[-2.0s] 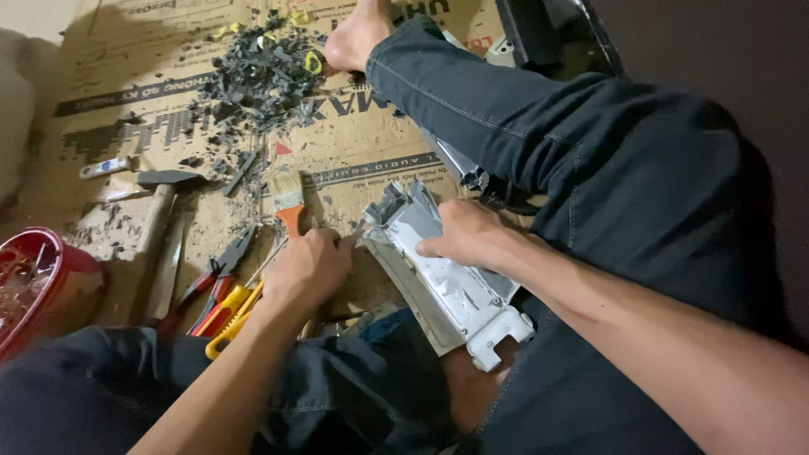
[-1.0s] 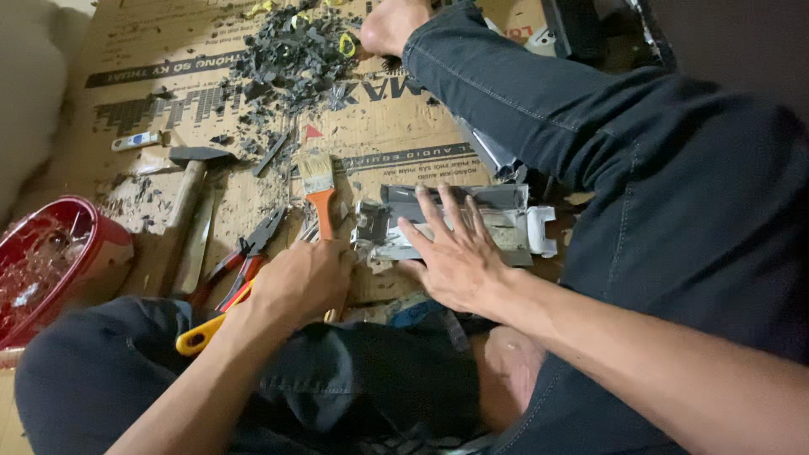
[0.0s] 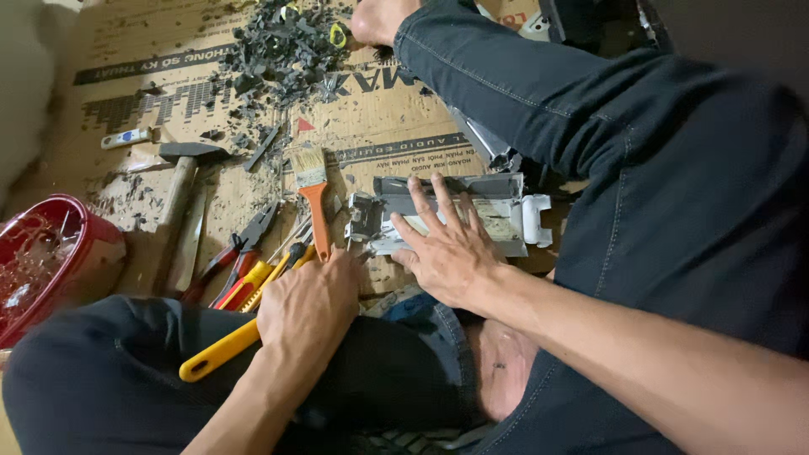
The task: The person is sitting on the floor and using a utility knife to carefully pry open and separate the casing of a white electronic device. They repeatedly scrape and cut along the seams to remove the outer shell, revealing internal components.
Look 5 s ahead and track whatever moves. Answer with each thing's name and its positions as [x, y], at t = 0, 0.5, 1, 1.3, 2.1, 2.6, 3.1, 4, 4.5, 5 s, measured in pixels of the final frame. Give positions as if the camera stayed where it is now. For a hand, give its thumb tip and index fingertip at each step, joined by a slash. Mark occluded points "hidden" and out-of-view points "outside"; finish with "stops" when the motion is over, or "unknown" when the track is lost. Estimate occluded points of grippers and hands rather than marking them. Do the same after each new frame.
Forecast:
long thin knife with yellow handle: [265, 326] [269, 329] [273, 329] [273, 329] [272, 329] [273, 319] [282, 322] [262, 295] stops
left hand: [342, 277]/[336, 278] [347, 271]/[337, 284] [355, 265]/[339, 281] [353, 271]/[341, 281] [351, 280]/[345, 279] [346, 272]/[349, 285] [348, 272]/[347, 277] [341, 277]/[341, 271] [339, 273]/[336, 275] [347, 276]/[345, 277]

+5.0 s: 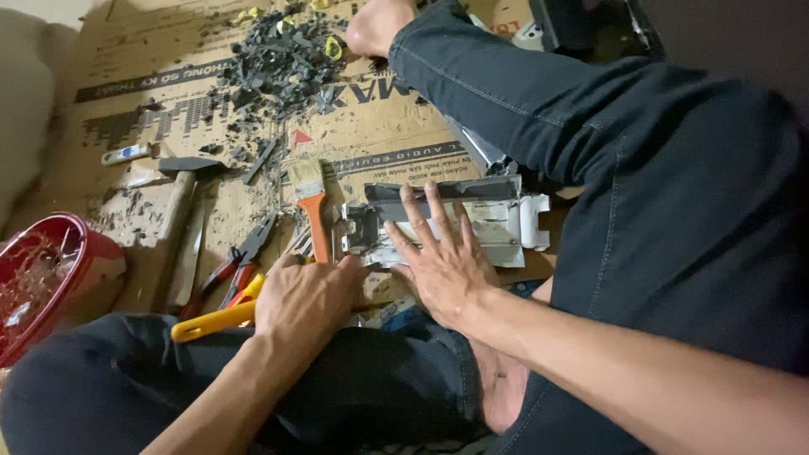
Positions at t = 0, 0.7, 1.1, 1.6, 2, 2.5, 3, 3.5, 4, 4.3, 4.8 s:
long thin knife with yellow handle: [263, 307] [267, 309] [251, 307] [248, 308] [218, 272] [236, 268] stops
paintbrush with orange handle: [311, 206] [311, 206] [311, 206] [311, 206] [311, 206] [311, 206] [313, 203] [294, 193] [389, 257] [321, 189] [376, 219]
left hand: [345, 286]/[344, 287] [340, 277]/[343, 280] [331, 280]/[330, 285] [329, 256]/[327, 268] [287, 260]/[286, 248] [320, 273]/[345, 241] [326, 269]/[342, 241] [265, 198]/[268, 190] [363, 220]/[354, 222] [267, 165]/[276, 176] [351, 177]/[347, 196]
right hand: [397, 263]/[394, 229] [401, 262]/[395, 227] [396, 264]/[392, 226] [385, 237]/[400, 179] [444, 199]/[448, 197] [447, 218]/[469, 193] [462, 217]/[467, 205] [458, 212]/[461, 199] [454, 217]/[450, 213] [449, 222]/[450, 215] [453, 224]/[452, 218]

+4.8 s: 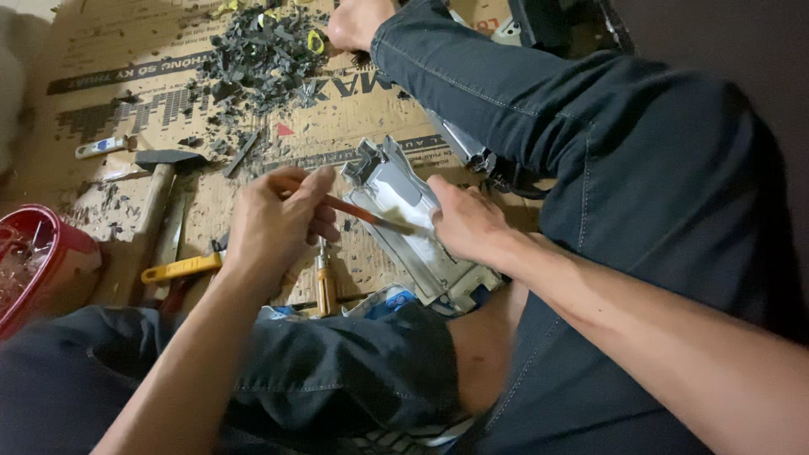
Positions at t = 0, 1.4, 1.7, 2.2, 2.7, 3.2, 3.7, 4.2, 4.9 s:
white and grey device casing: [415, 225] [423, 221] [421, 224] [419, 226] [418, 199] [409, 201] [350, 272] [361, 253] [366, 252]
yellow and black utility knife: [281, 257] [281, 257] [281, 252] [254, 251] [267, 242] [251, 223] [306, 210] [331, 182] [367, 200]
paintbrush with orange handle: [356, 212] [236, 179] stops
left hand: [331, 172]/[328, 191] [288, 253]/[284, 255] [295, 264]/[286, 255] [314, 221]/[307, 243] [317, 226]/[312, 245] [299, 196]/[293, 217] [355, 236]/[334, 237] [371, 221]/[362, 218] [389, 195]/[369, 211]
right hand: [435, 219]/[434, 213] [440, 205]/[441, 201] [438, 207]/[437, 198] [441, 212]/[424, 184] [437, 180]/[424, 166] [430, 190]/[440, 182] [359, 261]/[398, 266] [407, 211]/[424, 213] [417, 215]/[424, 222]

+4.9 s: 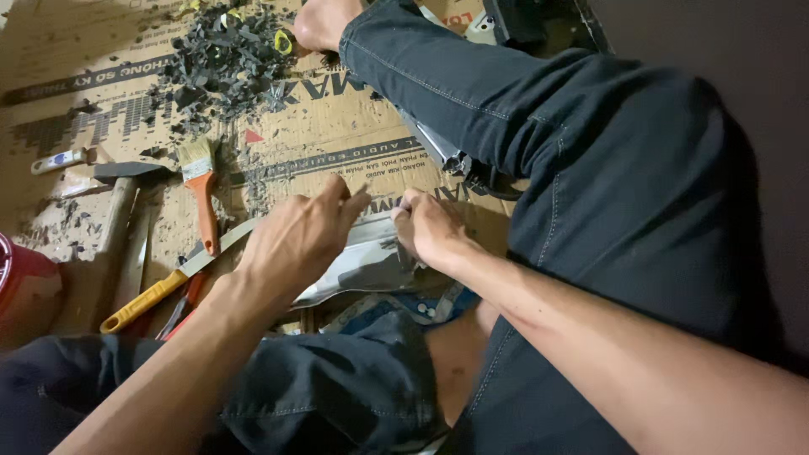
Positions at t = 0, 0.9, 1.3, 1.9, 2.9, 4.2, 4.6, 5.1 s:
white and grey device casing: [344, 259] [306, 264] [310, 260] stops
yellow and black utility knife: [297, 240] [290, 277] [297, 272] [285, 267] [285, 265] [295, 251] [294, 249] [295, 256]
left hand: [361, 202]/[342, 218] [353, 227]/[344, 246] [363, 228]/[353, 244] [365, 235]/[356, 243] [358, 239]/[352, 253] [370, 225]/[357, 239] [372, 218]/[359, 236] [368, 218]/[359, 240]
right hand: [396, 218]/[403, 225] [393, 232]/[404, 227] [390, 237]/[404, 228] [392, 234]/[404, 227] stops

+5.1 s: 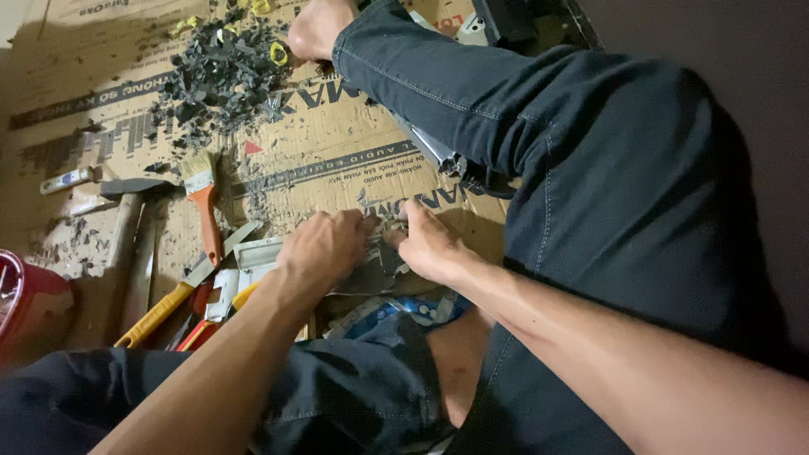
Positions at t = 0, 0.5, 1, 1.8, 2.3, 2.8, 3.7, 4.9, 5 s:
left hand: [369, 223]/[361, 245] [367, 223]/[355, 239] [364, 254]/[353, 251] [364, 246]/[356, 243] [364, 231]/[360, 243] [358, 224]/[349, 239] [362, 236]/[354, 248] [368, 228]/[355, 242] [368, 234]/[358, 245]

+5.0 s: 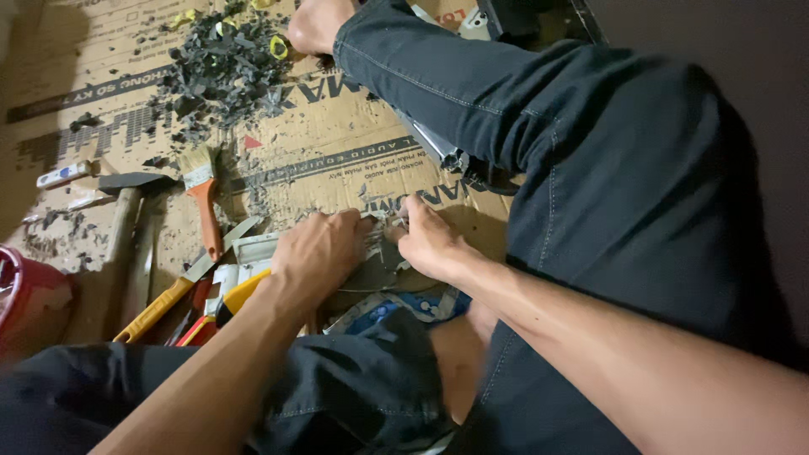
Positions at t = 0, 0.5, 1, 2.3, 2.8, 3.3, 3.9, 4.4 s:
white and grey device casing: [315, 259] [315, 258] [314, 260] [316, 261] [341, 229] [349, 227] [400, 239] [414, 246]
long thin knife with yellow handle: [187, 279] [187, 279] [187, 279] [187, 279] [187, 279] [187, 279] [187, 279] [129, 316]
yellow and black utility knife: [292, 264] [290, 258] [291, 266] [285, 258] [156, 279] [178, 289] stops
left hand: [368, 230]/[358, 241] [364, 222]/[352, 237] [361, 219]/[352, 236] [363, 233]/[355, 247] [201, 250]/[210, 225] [228, 276]/[212, 241] [218, 267]/[186, 245] [228, 256]/[201, 249]
right hand: [392, 230]/[402, 219] [392, 230]/[401, 221] [389, 234]/[401, 224] [392, 233]/[404, 226] [408, 215]/[428, 181] [367, 236]/[388, 260] [394, 194]/[428, 169] [403, 224]/[425, 179]

